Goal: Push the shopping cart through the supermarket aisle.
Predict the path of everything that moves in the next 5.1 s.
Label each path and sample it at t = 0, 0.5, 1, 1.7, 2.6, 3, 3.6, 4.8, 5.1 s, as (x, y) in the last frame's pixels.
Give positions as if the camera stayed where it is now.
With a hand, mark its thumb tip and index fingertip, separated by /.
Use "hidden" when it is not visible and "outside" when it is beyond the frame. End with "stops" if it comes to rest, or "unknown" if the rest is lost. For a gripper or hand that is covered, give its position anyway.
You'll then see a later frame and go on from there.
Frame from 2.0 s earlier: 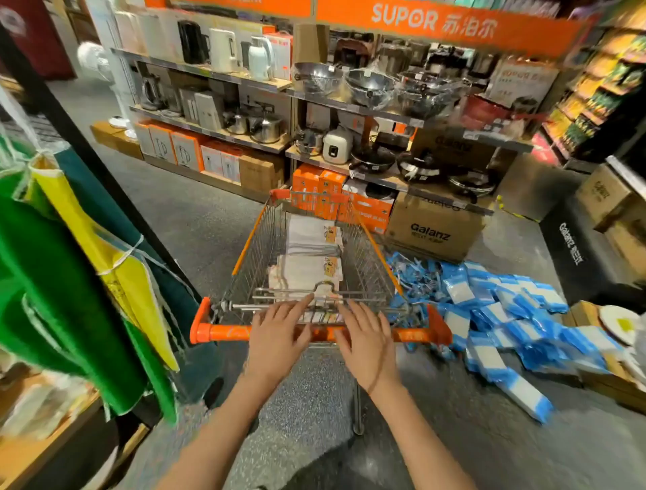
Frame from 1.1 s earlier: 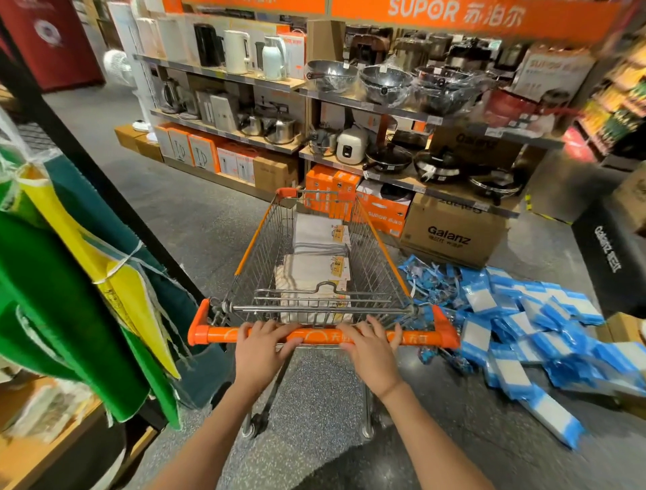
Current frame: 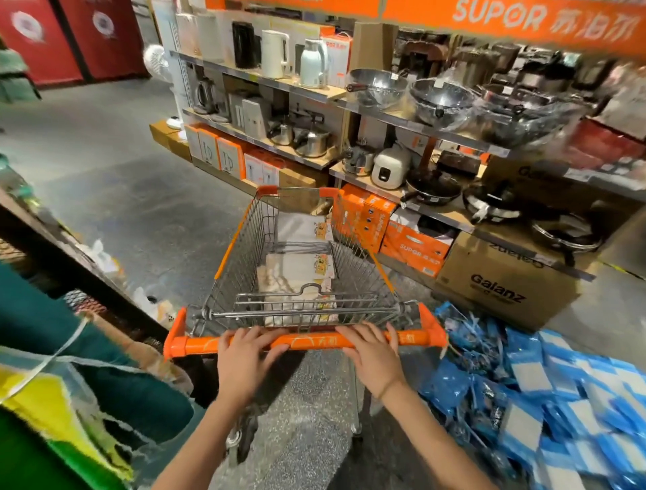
metal shopping cart with orange handle: (301, 275) (294, 234) (290, 201) (264, 179) (238, 149) (227, 138) (206, 128) (174, 113) (174, 115)
left hand: (286, 342)/(284, 332) (295, 272)/(289, 277) (306, 223)/(297, 230) (289, 185)/(282, 184) (261, 142)/(256, 141) (252, 120)/(246, 127) (226, 106)/(222, 112) (188, 85)/(185, 87) (187, 86)/(184, 86)
right hand: (344, 342)/(336, 322) (347, 275)/(332, 260) (343, 226)/(328, 215) (317, 179)/(307, 174) (280, 137)/(275, 136) (268, 123)/(263, 122) (240, 106)/(238, 109) (200, 79)/(198, 86) (188, 81)/(187, 87)

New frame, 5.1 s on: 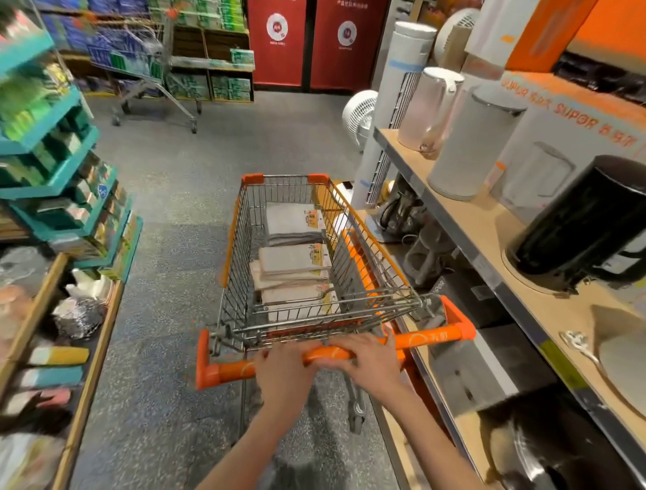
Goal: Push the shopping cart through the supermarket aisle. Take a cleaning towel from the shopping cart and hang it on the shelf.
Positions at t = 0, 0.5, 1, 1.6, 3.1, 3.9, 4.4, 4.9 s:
metal shopping cart with orange handle: (303, 278) (316, 278) (315, 294) (315, 283) stops
left hand: (320, 352)/(318, 334) (315, 352)/(307, 335) (251, 303)/(269, 282) (256, 259)/(278, 249) (297, 236)/(315, 234) (312, 272)/(328, 268) (309, 279)/(325, 277) (308, 280)/(324, 277)
right hand: (324, 364)/(325, 337) (298, 344)/(310, 335) (291, 340)/(301, 326) (312, 373)/(332, 356) (307, 262)/(324, 270) (325, 298)/(346, 304) (322, 301)/(341, 306) (322, 297)/(342, 311)

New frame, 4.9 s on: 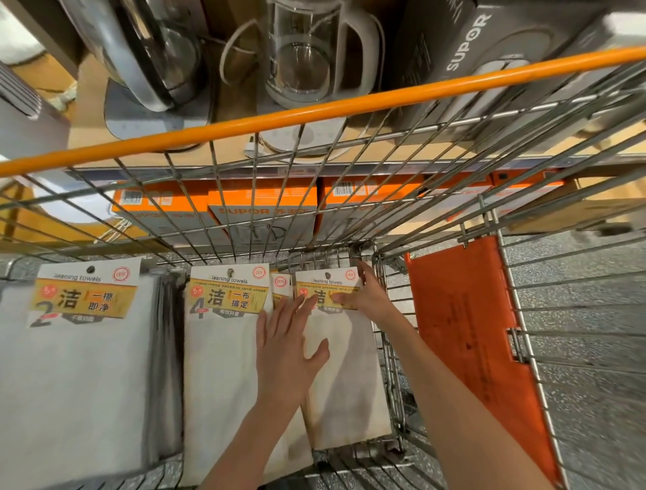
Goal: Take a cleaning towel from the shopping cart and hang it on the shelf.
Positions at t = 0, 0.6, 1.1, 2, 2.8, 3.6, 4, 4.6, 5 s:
white cleaning towel pack with yellow label: (343, 361) (343, 361) (343, 361) (343, 361) (341, 371) (391, 360) (418, 449) hidden hidden
left hand: (325, 341)/(315, 295) (324, 341)/(314, 297) (326, 341)/(315, 299) (325, 341)/(315, 302) (324, 343)/(314, 303) (341, 371)/(326, 310) (375, 377)/(341, 280) unknown
right hand: (332, 302)/(354, 264) (331, 310)/(348, 279) (328, 315)/(345, 283) (332, 318)/(343, 290) (323, 319)/(343, 290) (398, 301)/(425, 263) (427, 336)/(469, 266) unknown

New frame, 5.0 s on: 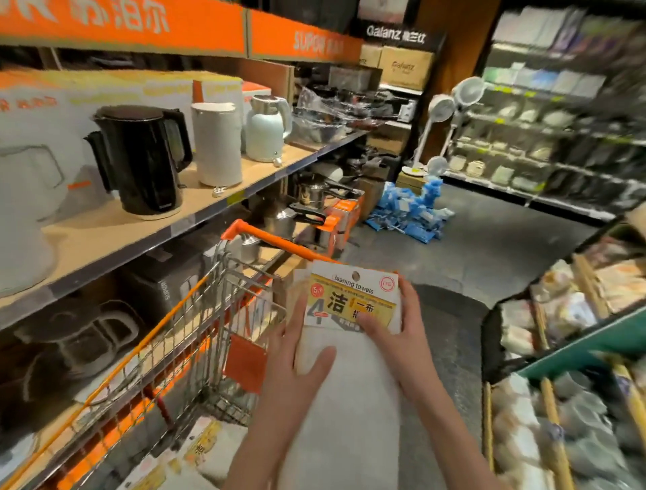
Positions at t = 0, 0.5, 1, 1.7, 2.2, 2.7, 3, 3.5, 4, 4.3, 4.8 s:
white cleaning towel pack with yellow label: (345, 389) outside hidden hidden hidden hidden hidden hidden hidden hidden hidden
left hand: (333, 344)/(306, 296) outside/(610, 348) outside unknown
right hand: (357, 317)/(392, 270) outside unknown

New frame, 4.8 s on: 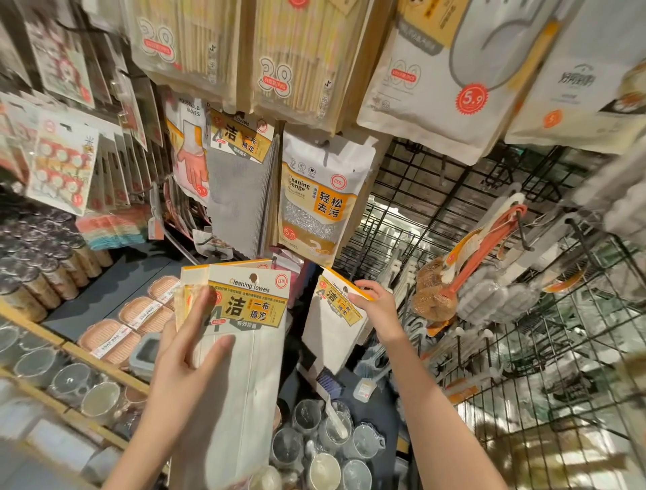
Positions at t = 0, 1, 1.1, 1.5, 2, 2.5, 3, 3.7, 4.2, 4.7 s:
white cleaning towel pack with yellow label: (336, 321) (332, 344) (332, 344) (332, 344) (332, 344) hidden hidden hidden hidden hidden
white cleaning towel pack with yellow label: (234, 379) (256, 387) (250, 387) (259, 391) (307, 377) (323, 329) (333, 324) (337, 343) stops
white cleaning towel pack with yellow label: (224, 372) (247, 372) (242, 371) (219, 360) (218, 347) (215, 359) (219, 361) (266, 364) (269, 375) (294, 354)
left hand: (240, 338)/(208, 282) (255, 336)/(220, 279) (252, 334)/(220, 281) (252, 336)/(204, 282) (211, 326)/(189, 278) (203, 333)/(180, 286) (207, 337)/(189, 292) (261, 342)/(245, 290) (262, 351)/(256, 298) (271, 349)/(277, 336)
right hand: (348, 295)/(352, 283) (289, 290)/(288, 261) (289, 292)/(287, 266) (305, 298)/(300, 283) (336, 327)/(333, 313) (349, 298)/(346, 286) (353, 285)/(358, 277) (304, 282)/(300, 264) (300, 296)/(295, 288) (327, 291)/(325, 283)

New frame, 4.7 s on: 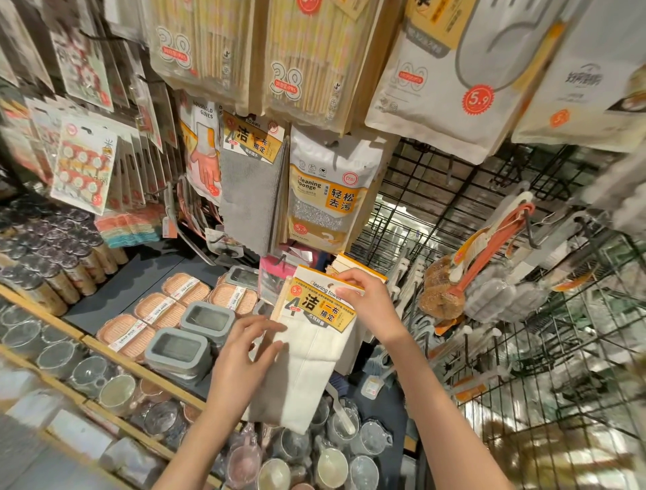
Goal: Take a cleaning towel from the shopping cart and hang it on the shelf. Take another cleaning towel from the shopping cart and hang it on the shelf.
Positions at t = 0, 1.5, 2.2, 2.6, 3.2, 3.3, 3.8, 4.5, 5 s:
white cleaning towel pack with yellow label: (303, 349) (337, 328) (341, 320) (336, 322) (336, 322) (336, 322) hidden hidden hidden
left hand: (281, 343)/(287, 331) (265, 335)/(267, 317) (257, 334)/(259, 313) (249, 332)/(242, 302) outside outside unknown
right hand: (335, 288)/(333, 280) (363, 290)/(355, 281) (366, 277)/(371, 270) (337, 278)/(342, 257) (0, 409)/(8, 338) outside unknown

